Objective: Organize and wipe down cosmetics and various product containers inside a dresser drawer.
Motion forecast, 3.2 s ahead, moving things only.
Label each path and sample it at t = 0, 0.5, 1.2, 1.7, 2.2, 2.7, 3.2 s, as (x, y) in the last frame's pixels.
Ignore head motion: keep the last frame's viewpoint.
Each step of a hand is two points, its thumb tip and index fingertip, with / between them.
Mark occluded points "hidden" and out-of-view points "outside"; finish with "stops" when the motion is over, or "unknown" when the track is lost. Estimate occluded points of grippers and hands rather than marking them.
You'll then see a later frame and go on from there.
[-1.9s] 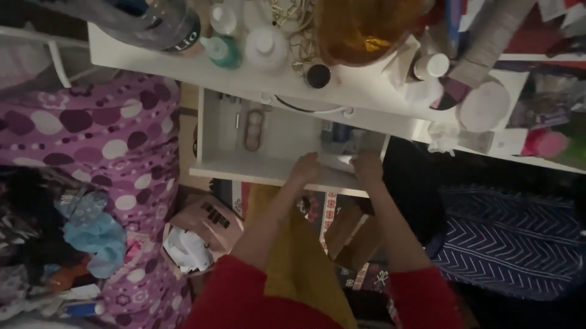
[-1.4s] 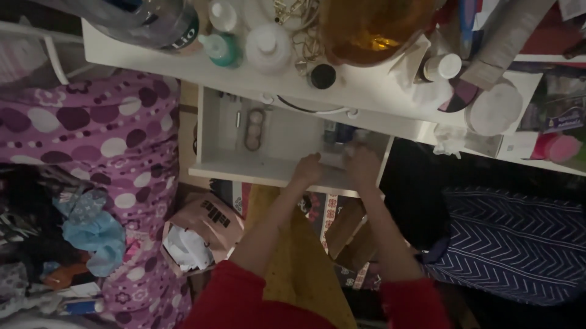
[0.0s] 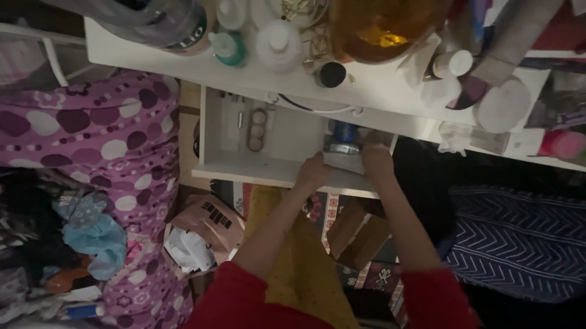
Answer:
white cosmetic tube: (343, 163) (381, 175) stops
crumpled white wipe: hidden (381, 218) (436, 226) (561, 251) outside outside hidden
left hand: (329, 165)/(322, 158) (317, 220)/(321, 186) unknown
right hand: (371, 152)/(372, 150) (402, 212)/(383, 199) (455, 227)/(441, 208) outside/(566, 234) unknown

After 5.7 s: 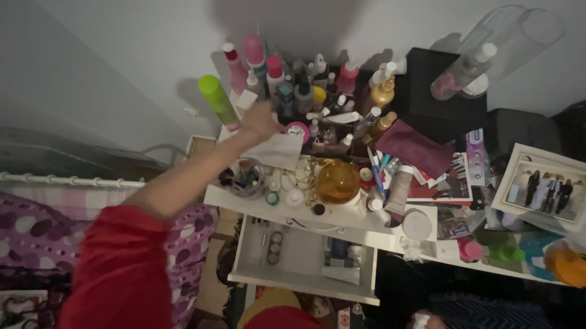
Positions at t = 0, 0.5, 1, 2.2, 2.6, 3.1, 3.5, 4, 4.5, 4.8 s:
crumpled white wipe: hidden (421, 304) hidden outside (303, 323) outside outside hidden hidden hidden
white and blue product box: (245, 102) (260, 104) (308, 308) outside outside outside outside outside outside outside
light blue cream tube: hidden hidden hidden hidden hidden hidden hidden (249, 300) outside outside
left hand: (282, 126)/(271, 110) (252, 81)/(246, 74) (317, 279)/(306, 252) (303, 314)/(294, 299) (309, 286)/(313, 278) outside/(294, 321) outside/(281, 322) (234, 283)/(233, 278) outside outside

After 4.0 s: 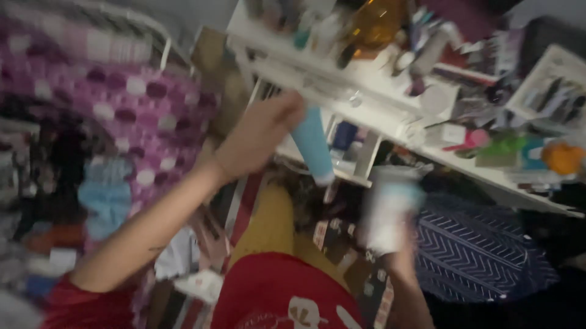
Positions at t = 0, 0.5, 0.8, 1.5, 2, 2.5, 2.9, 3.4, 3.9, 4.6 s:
crumpled white wipe: hidden hidden hidden hidden hidden hidden hidden hidden (369, 176) (387, 219)
white and blue product box: (389, 212) (231, 227) (182, 223) hidden hidden hidden hidden hidden hidden hidden
light blue cream tube: (311, 143) (95, 246) (92, 267) (350, 175) hidden hidden hidden hidden hidden hidden
left hand: (300, 122)/(296, 122) (59, 217)/(77, 212) (57, 236)/(79, 228) (351, 179)/(347, 173) (348, 146)/(347, 140) (342, 146)/(343, 130) (337, 146)/(345, 134) (335, 146)/(342, 134) (338, 151)/(344, 140) (293, 168)/(300, 156)
right hand: (431, 218)/(402, 207) (234, 230)/(253, 233) (201, 236)/(215, 237) (349, 202)/(350, 193) (360, 143)/(361, 141) (370, 134)/(373, 138) (370, 125)/(380, 127) (370, 130)/(374, 130) (377, 163)/(372, 163) (400, 206)/(390, 208)

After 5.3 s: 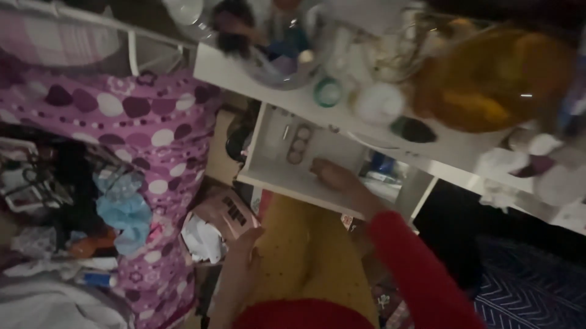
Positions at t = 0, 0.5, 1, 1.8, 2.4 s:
crumpled white wipe: hidden hidden (390, 286) outside outside
left hand: (257, 253)/(262, 231) (250, 258)/(256, 235) outside/(383, 322) outside outside
right hand: (316, 167)/(314, 170) (330, 180)/(327, 176) (399, 281)/(387, 264) outside (540, 325)/(555, 299)

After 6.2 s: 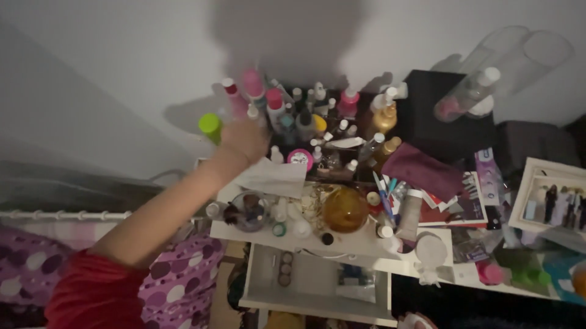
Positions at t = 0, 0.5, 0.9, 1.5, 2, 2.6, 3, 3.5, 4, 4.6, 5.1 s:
nail file set packet with orange sticker: (282, 92) (247, 90) (248, 79) (294, 311) outside outside outside outside outside outside outside
left hand: (261, 142)/(254, 138) (218, 60)/(214, 58) (216, 68)/(205, 49) (253, 318)/(266, 291) outside outside outside outside outside outside outside

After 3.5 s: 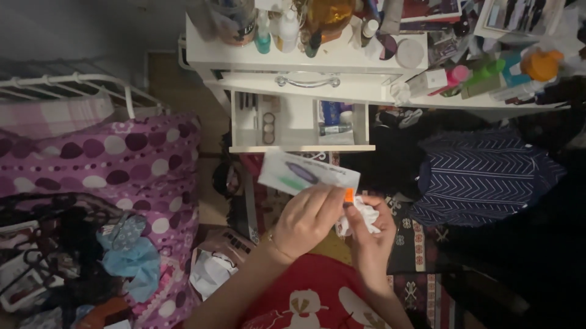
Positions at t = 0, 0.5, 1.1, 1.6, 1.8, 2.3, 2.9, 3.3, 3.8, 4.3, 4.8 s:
crumpled white wipe: (362, 217) (362, 219) (360, 217) (358, 217) (359, 216) (358, 216) (354, 215) (356, 219) (339, 221) (325, 222) hidden
nail file set packet with orange sticker: (307, 177) (307, 188) (304, 195) (308, 192) (308, 191) (306, 197) (300, 195) (315, 190) (313, 200) (303, 222) (261, 147)
left hand: (340, 200)/(340, 187) (341, 208)/(345, 195) (342, 208)/(343, 191) (339, 203)/(338, 190) (336, 212)/(341, 192) (336, 210)/(337, 192) (325, 194)/(327, 183) (322, 197)/(323, 176) (319, 239)/(325, 233) (292, 198)/(296, 193) (235, 168)/(236, 166)
right hand: (353, 210)/(356, 197) (358, 206)/(353, 199) (356, 206)/(352, 201) (353, 205)/(350, 200) (353, 206)/(351, 200) (350, 205)/(348, 199) (345, 205)/(342, 199) (346, 209)/(339, 203) (340, 213)/(331, 209) (316, 218)/(315, 202) (267, 135)/(272, 144)

